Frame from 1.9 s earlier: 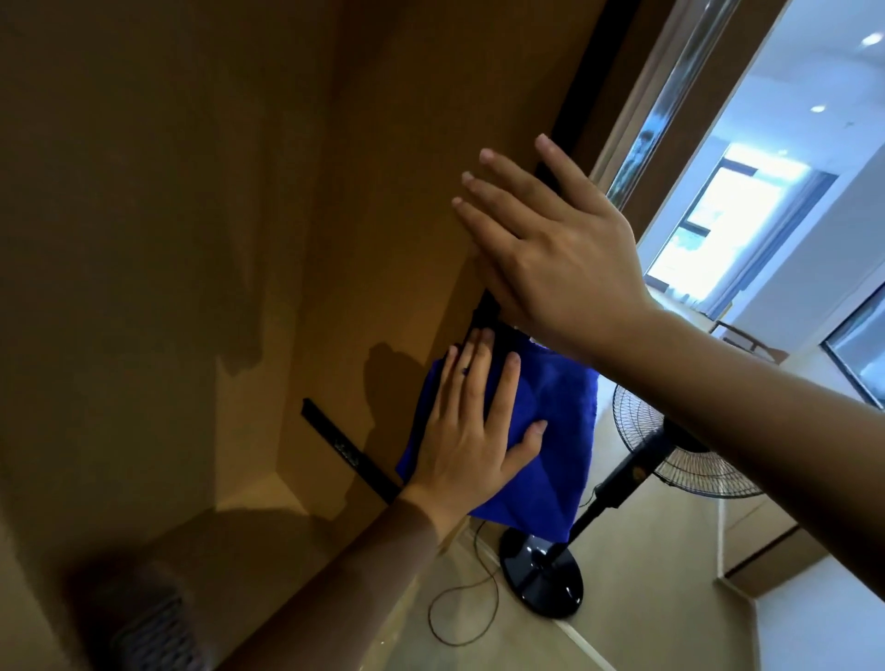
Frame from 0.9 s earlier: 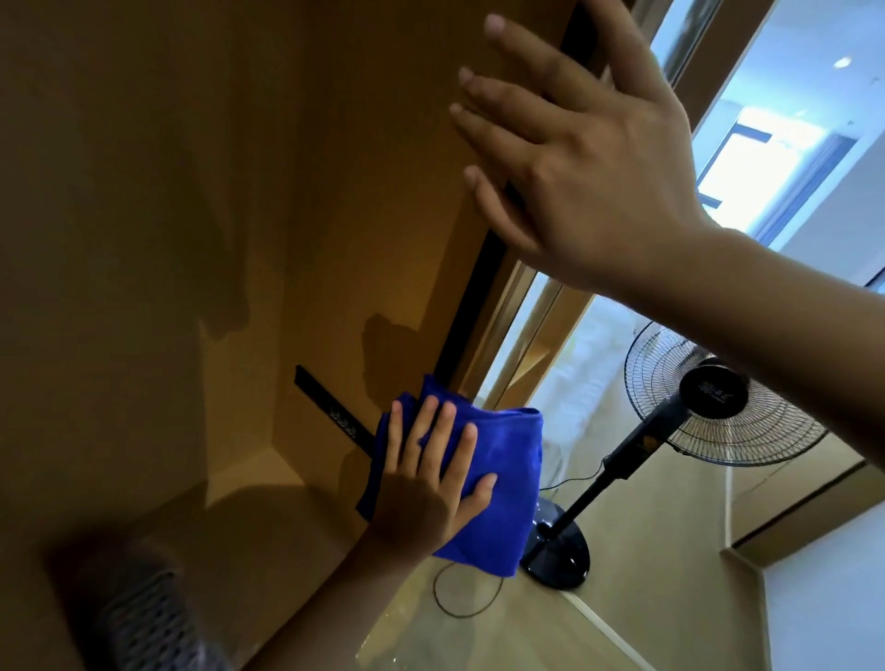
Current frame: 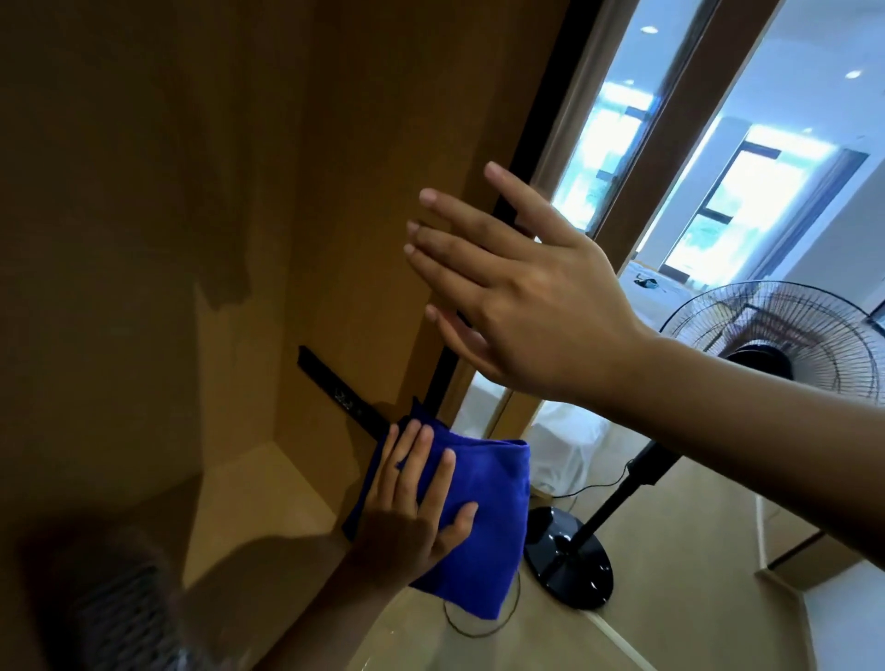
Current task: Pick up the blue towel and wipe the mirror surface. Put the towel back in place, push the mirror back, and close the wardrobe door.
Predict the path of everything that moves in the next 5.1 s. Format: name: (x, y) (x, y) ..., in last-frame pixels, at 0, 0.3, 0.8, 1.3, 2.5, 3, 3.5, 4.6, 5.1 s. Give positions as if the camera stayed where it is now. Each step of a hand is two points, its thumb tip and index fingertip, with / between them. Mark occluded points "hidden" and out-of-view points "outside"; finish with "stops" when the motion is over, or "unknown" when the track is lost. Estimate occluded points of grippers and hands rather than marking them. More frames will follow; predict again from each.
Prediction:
blue towel: (456, 509) (464, 490) (419, 569) (416, 564) (546, 617) outside outside (672, 605) (678, 498)
left hand: (476, 488)/(447, 432) (483, 471)/(457, 412) (433, 564)/(407, 526) (428, 545)/(418, 498) (598, 555)/(584, 420) (587, 565)/(526, 436) (536, 596)/(548, 657) (624, 567)/(600, 532) (625, 475)/(592, 449)
right hand: (434, 283)/(417, 231) (415, 303)/(403, 252) (399, 374)/(386, 323) (402, 385)/(392, 335) (599, 565)/(538, 529) outside/(620, 574) outside/(687, 608) (749, 572)/(713, 531) (736, 446)/(707, 427)

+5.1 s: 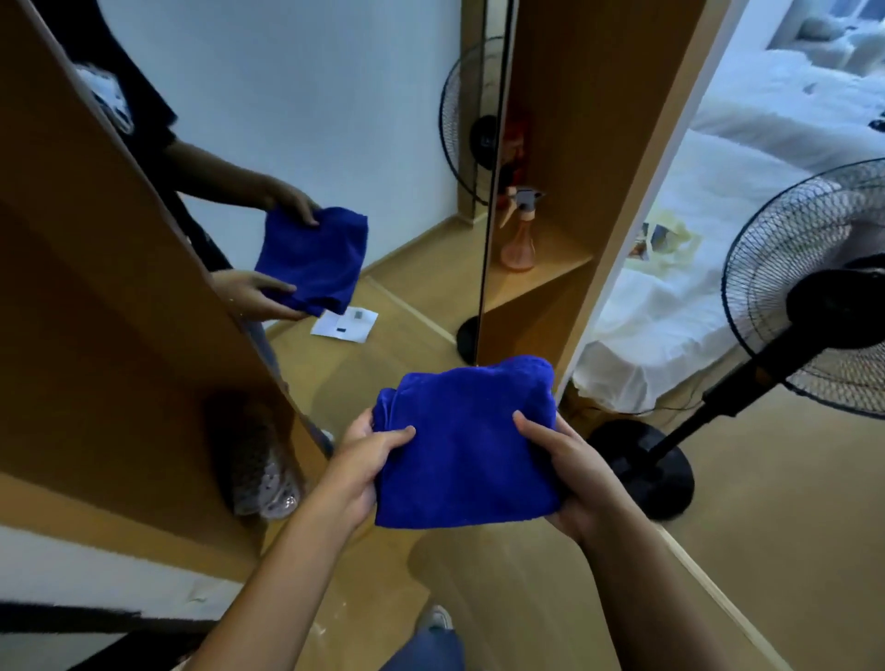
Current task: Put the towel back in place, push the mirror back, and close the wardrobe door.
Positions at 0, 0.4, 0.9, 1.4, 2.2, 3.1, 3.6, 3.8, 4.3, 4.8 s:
blue towel: (467, 447) (464, 392) (556, 331) (567, 300) (489, 264) (489, 279) stops
full-length pull-out mirror: (325, 166) (325, 166) (325, 166) (325, 166) (325, 166) (325, 166) (325, 166) (325, 166) (354, 104) (357, 122)
left hand: (419, 423)/(410, 399) (419, 373)/(414, 363) (522, 321)/(507, 301) (537, 284)/(517, 267) (491, 266)/(459, 238) (530, 212)/(520, 201) (539, 181)/(521, 161) (547, 190)/(529, 164) (560, 249)/(545, 206) (494, 305)/(459, 258)
right hand: (508, 413)/(508, 391) (504, 348)/(499, 330) (593, 287)/(585, 274) (593, 266)/(582, 250) (509, 249)/(500, 241) (524, 118)/(500, 101) (512, 56)/(482, 57) (531, 67)/(505, 55) (555, 124)/(529, 78) (477, 197)/(455, 118)

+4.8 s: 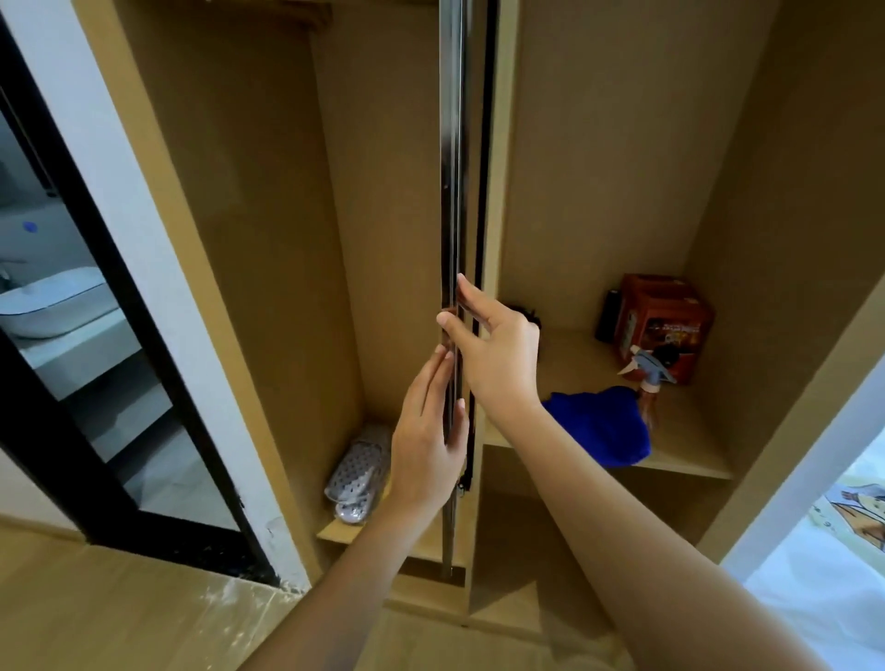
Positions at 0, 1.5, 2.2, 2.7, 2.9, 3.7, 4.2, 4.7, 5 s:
blue towel: (600, 425) (600, 425) (600, 425) (600, 425) (600, 425) (591, 425) (577, 440) (568, 451) (566, 410)
full-length pull-out mirror: (451, 263) (460, 155) (460, 153) (455, 171) stops
left hand: (464, 397)/(447, 352) (473, 295)/(451, 248) (478, 285)/(456, 237) (497, 364)/(498, 343) (521, 422)/(522, 404) (573, 436)/(559, 449) (560, 455)/(555, 444) (553, 425)/(545, 437) (545, 390)/(540, 385)
right hand: (446, 315)/(464, 273) (410, 116)/(424, 21) (418, 122)/(433, 41) (513, 287)/(527, 230) (582, 379)/(595, 338) (626, 431)/(632, 442) (603, 438)/(602, 435) (592, 422)/(596, 419) (592, 386)/(597, 381)

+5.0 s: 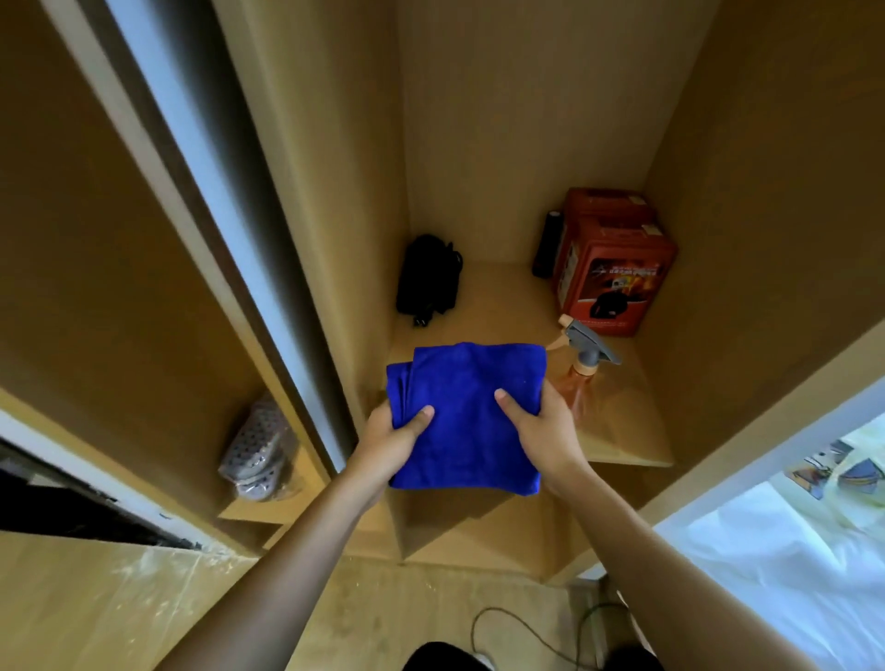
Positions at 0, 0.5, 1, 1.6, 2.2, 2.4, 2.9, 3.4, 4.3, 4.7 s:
blue towel: (466, 415) (348, 424) outside hidden hidden hidden hidden outside (175, 134) (252, 258)
left hand: (432, 396)/(428, 386) (271, 397)/(282, 373) unknown
right hand: (499, 385)/(507, 376) (397, 388)/(416, 368) unknown

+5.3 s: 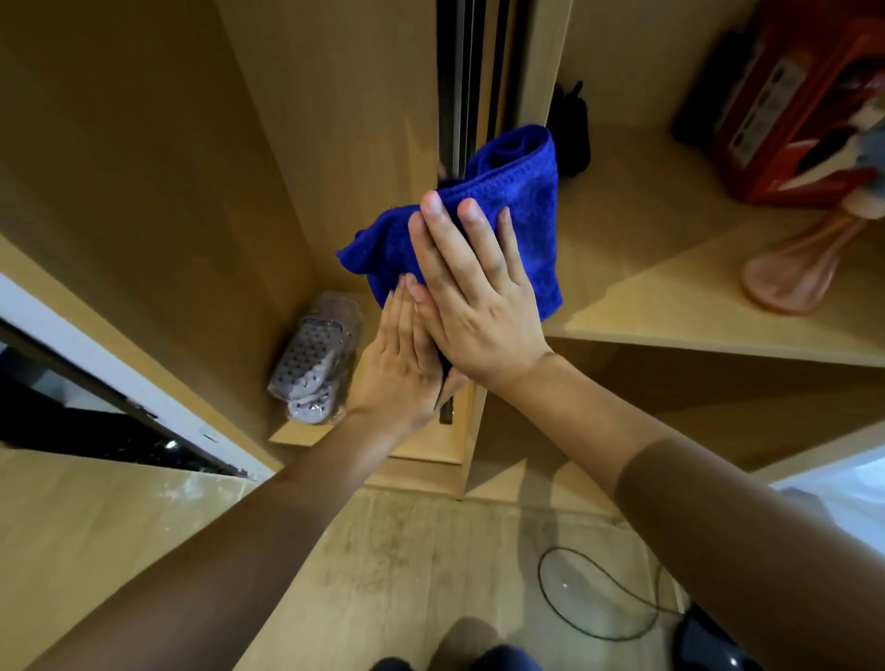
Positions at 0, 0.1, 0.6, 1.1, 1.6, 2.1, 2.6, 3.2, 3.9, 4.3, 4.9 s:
blue towel: (463, 228) (461, 256) (464, 337) (458, 366) (433, 412) (445, 468) (467, 497) (549, 602) (663, 479) (681, 312) (629, 258)
left hand: (471, 350)/(419, 282) (470, 367)/(423, 307) (464, 418)/(429, 373) (426, 391)/(384, 334) (424, 406)/(416, 394) (436, 457)/(423, 443) (413, 441)/(400, 420) (426, 531)/(461, 535) (621, 455)/(594, 444) (652, 283)/(614, 263) (580, 235)/(556, 199)
right hand: (426, 267)/(427, 192) (428, 294)/(428, 232) (430, 374)/(436, 355) (431, 388)/(432, 355) (500, 390)/(475, 341) (491, 468)/(526, 354) (542, 560)/(519, 502) (632, 596)/(606, 507) (780, 486)/(755, 415) (756, 297)/(742, 267) (692, 250)/(701, 222)

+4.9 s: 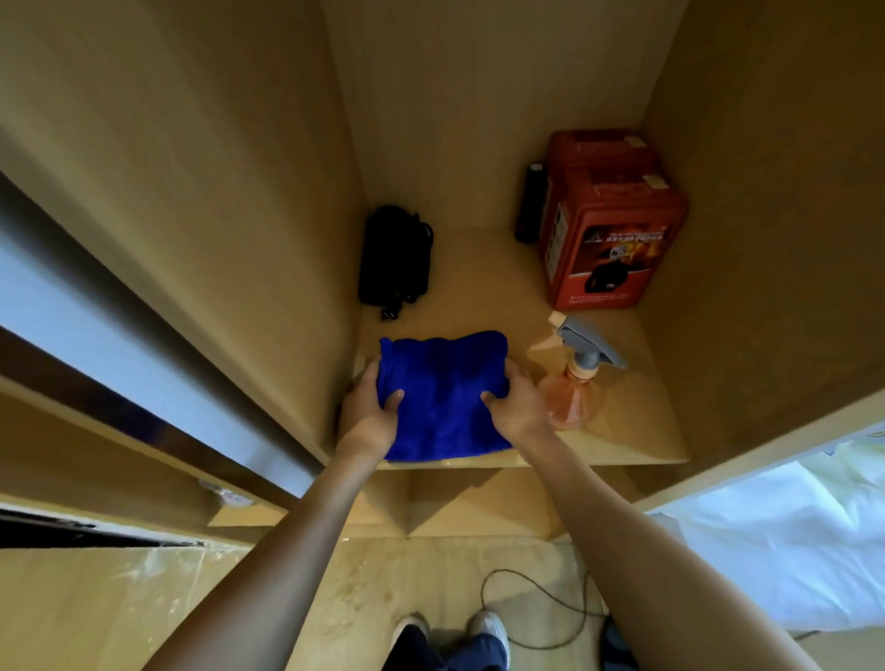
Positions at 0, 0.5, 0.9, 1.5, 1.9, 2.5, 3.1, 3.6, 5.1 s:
orange spray bottle with grey trigger head: (574, 380) (574, 380) (574, 380) (567, 384) (560, 393) (418, 554) outside (203, 562) (320, 443)
left hand: (397, 386)/(381, 350) (436, 396)/(426, 360) (446, 392)/(434, 361) (566, 421)/(546, 366) (568, 451)/(526, 380) (429, 646)/(407, 558) outside (195, 635)/(194, 586) (320, 475)/(312, 450)
right hand: (485, 390)/(501, 355) (454, 391)/(465, 355) (486, 404)/(492, 388) (561, 382)/(573, 371) (560, 395)/(562, 378) (394, 578)/(405, 547) outside (157, 568)/(162, 548) (301, 457)/(306, 447)

